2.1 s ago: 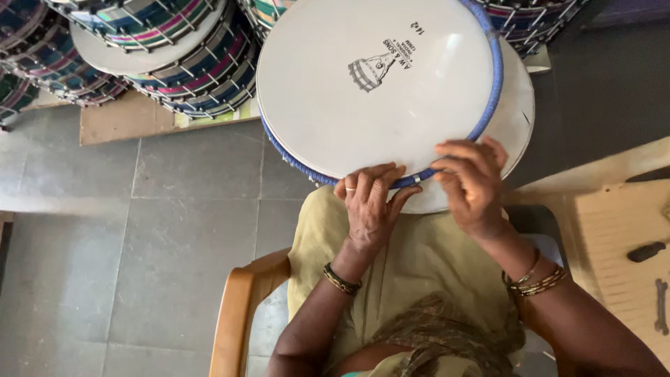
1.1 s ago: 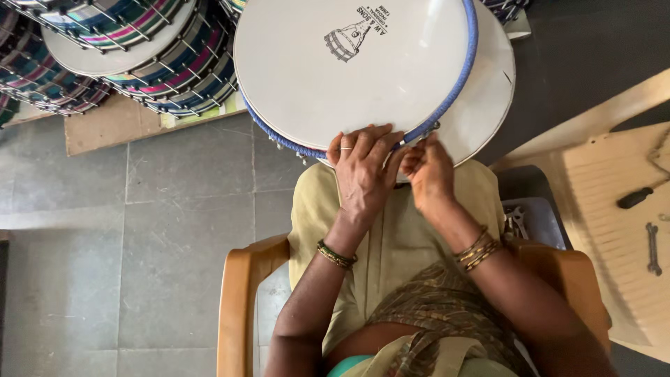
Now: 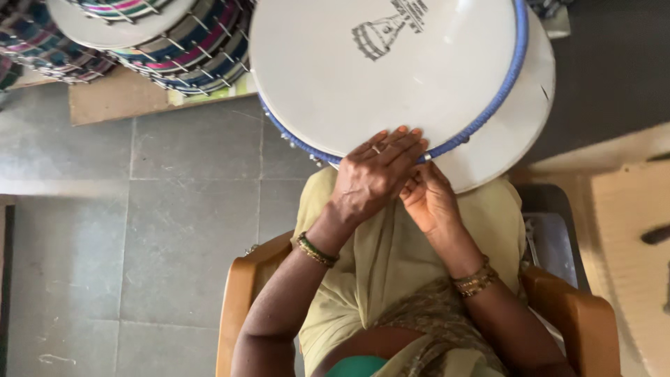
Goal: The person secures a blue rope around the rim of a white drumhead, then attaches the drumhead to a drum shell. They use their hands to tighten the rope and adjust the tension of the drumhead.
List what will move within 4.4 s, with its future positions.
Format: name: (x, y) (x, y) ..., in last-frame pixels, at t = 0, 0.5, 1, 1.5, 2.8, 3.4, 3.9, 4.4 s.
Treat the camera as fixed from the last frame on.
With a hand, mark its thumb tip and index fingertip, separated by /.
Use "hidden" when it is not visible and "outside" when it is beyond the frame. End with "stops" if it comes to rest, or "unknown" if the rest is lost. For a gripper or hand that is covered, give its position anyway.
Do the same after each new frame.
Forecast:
blue rope-wrapped hoop: (387, 50) (374, 51) (371, 60) (372, 58) (386, 56) (400, 57) (383, 53) (379, 58)
drum with white printed drumhead: (383, 48) (371, 51) (367, 58) (368, 57) (383, 56) (397, 55) (385, 53) (379, 58)
left hand: (415, 166)/(425, 144) (384, 170)/(388, 130) (317, 162)/(322, 142) (319, 163)/(326, 148) (326, 160)/(338, 142) (353, 167)/(360, 153) (374, 171)/(381, 152) (323, 163)/(321, 139)
right hand: (429, 160)/(421, 163) (413, 168)/(428, 161) (367, 174)/(380, 158) (383, 175)/(391, 166) (384, 182)/(395, 164) (402, 174)/(415, 173) (418, 163)/(421, 159) (403, 169)/(409, 156)

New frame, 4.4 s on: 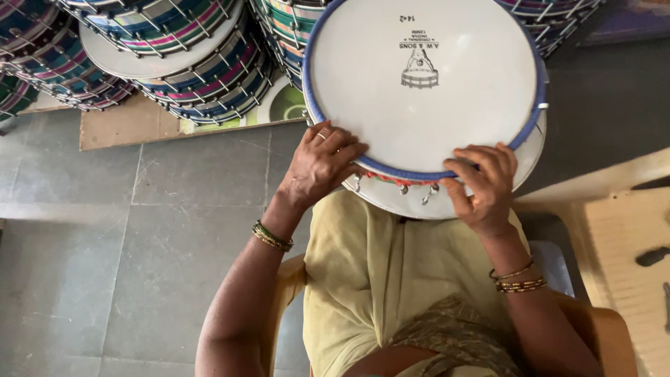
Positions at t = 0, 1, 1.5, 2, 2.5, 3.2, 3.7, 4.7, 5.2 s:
blue rope-wrapped hoop: (424, 75) (417, 81) (414, 89) (409, 90) (411, 95) (419, 92) (417, 91) stops
drum with white printed drumhead: (424, 75) (419, 79) (420, 88) (414, 88) (414, 93) (415, 91) (415, 91) (419, 87) (417, 86)
left hand: (364, 171)/(364, 147) (361, 173)/(353, 157) (304, 122)/(307, 106) (303, 114)/(293, 94) (299, 110)/(287, 97) (299, 98)/(296, 93) (298, 98)/(294, 96) (306, 89)/(290, 75) (302, 133)/(297, 121)
right hand: (441, 177)/(447, 165) (405, 185)/(402, 173) (577, 108)/(576, 100) (540, 78)/(523, 78) (522, 81)/(514, 82) (521, 77)/(527, 90) (527, 79)/(534, 61) (536, 74)/(543, 47) (549, 108)/(550, 87)

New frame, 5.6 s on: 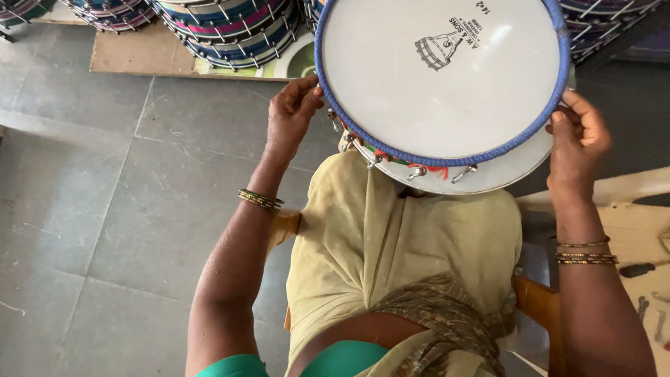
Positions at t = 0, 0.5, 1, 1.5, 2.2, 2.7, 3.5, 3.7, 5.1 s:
blue rope-wrapped hoop: (442, 59) (446, 57) (443, 63) (432, 72) (429, 69) (439, 73) (451, 71) (448, 72) (443, 77)
drum with white printed drumhead: (442, 58) (446, 56) (444, 61) (434, 70) (431, 68) (440, 71) (449, 69) (447, 70) (445, 77)
left hand: (318, 91)/(317, 81) (339, 121)/(332, 108) (324, 106)/(322, 101) (301, 81)/(299, 72) (305, 86)/(308, 99) (300, 36)/(308, 62) (318, 90)/(321, 85) (322, 93)/(316, 84) (331, 127)/(335, 115)
right hand: (555, 114)/(562, 93) (540, 131)/(537, 106) (536, 131)/(537, 119) (498, 170)/(489, 166) (528, 126)/(522, 102) (533, 152)/(517, 148) (585, 103)/(555, 97) (583, 100)/(553, 94) (555, 126)/(548, 124)

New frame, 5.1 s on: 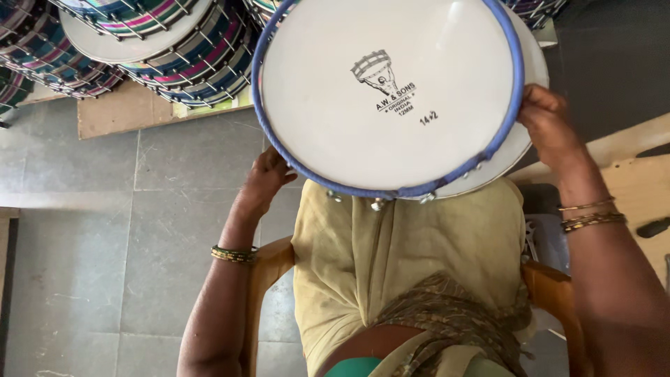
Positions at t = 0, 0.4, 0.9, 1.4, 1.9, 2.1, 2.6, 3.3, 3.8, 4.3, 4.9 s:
blue rope-wrapped hoop: (387, 82) (392, 85) (389, 86) (392, 101) (395, 86) (407, 53) outside (391, 67) (386, 93) stops
drum with white printed drumhead: (387, 82) (392, 85) (388, 87) (390, 101) (386, 96) stops
left hand: (290, 158)/(293, 144) (260, 135)/(258, 122) (310, 149)/(267, 123) (274, 134)/(273, 123) (266, 124)/(252, 102) (255, 112)/(241, 87) (112, 5)/outside (241, 73)/(247, 54) (260, 90)/(255, 71) (249, 88)/(251, 71) (261, 98)/(259, 82)
right hand: (515, 102)/(507, 102) (512, 140)/(497, 148) (544, 77)/(508, 65) (531, 96)/(514, 115) (531, 81)/(527, 75) (574, 40)/(568, 32) outside (565, 24)/outside (531, 66)/(533, 33) (529, 79)/(536, 47) (516, 82)/(522, 53)

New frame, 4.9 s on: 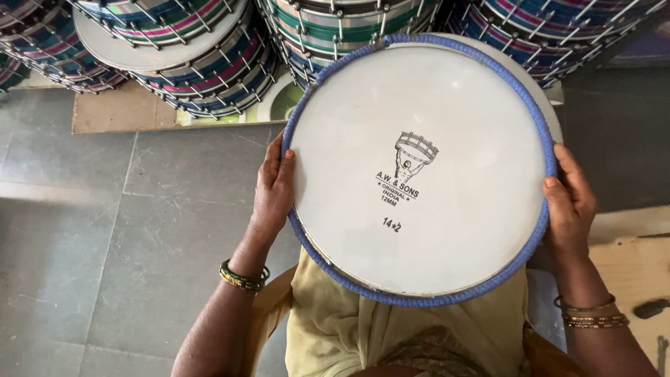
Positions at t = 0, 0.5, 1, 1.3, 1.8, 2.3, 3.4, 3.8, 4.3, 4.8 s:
left hand: (289, 151)/(288, 132) (288, 148)/(286, 127) (244, 162)/(274, 136) (261, 166)/(286, 137) (270, 166)/(287, 138) (267, 163)/(287, 135) (263, 169)/(303, 154) (256, 163)/(282, 152) (426, 316)/(422, 228) (424, 309)/(430, 239)
right hand: (548, 177)/(556, 149) (556, 175)/(560, 148) (589, 181)/(563, 148) (565, 192)/(553, 150) (558, 191)/(545, 148) (562, 193)/(535, 145) (575, 161)/(536, 149) (567, 166)/(548, 139) (483, 109)/(496, 78) (422, 70)/(439, 32)

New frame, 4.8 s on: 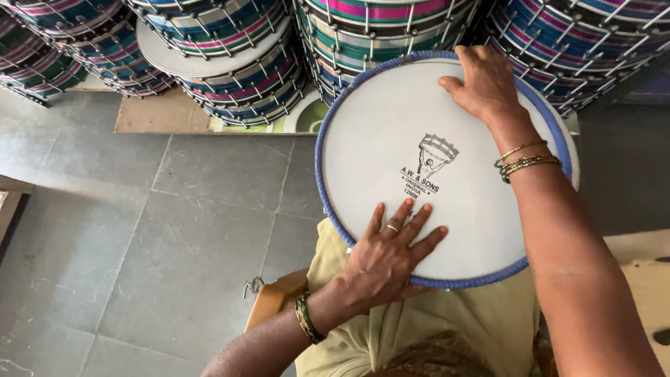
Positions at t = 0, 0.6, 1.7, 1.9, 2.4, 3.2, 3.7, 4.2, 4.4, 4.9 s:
right hand: (443, 83)/(460, 50) (455, 74)/(458, 61) (408, 72)/(417, 61) (420, 75)/(421, 61) (430, 79)/(421, 62) (411, 62)/(405, 45) (392, 73)/(404, 66) (396, 73)/(405, 63) (398, 81)/(406, 52) (574, 125)/(574, 109)

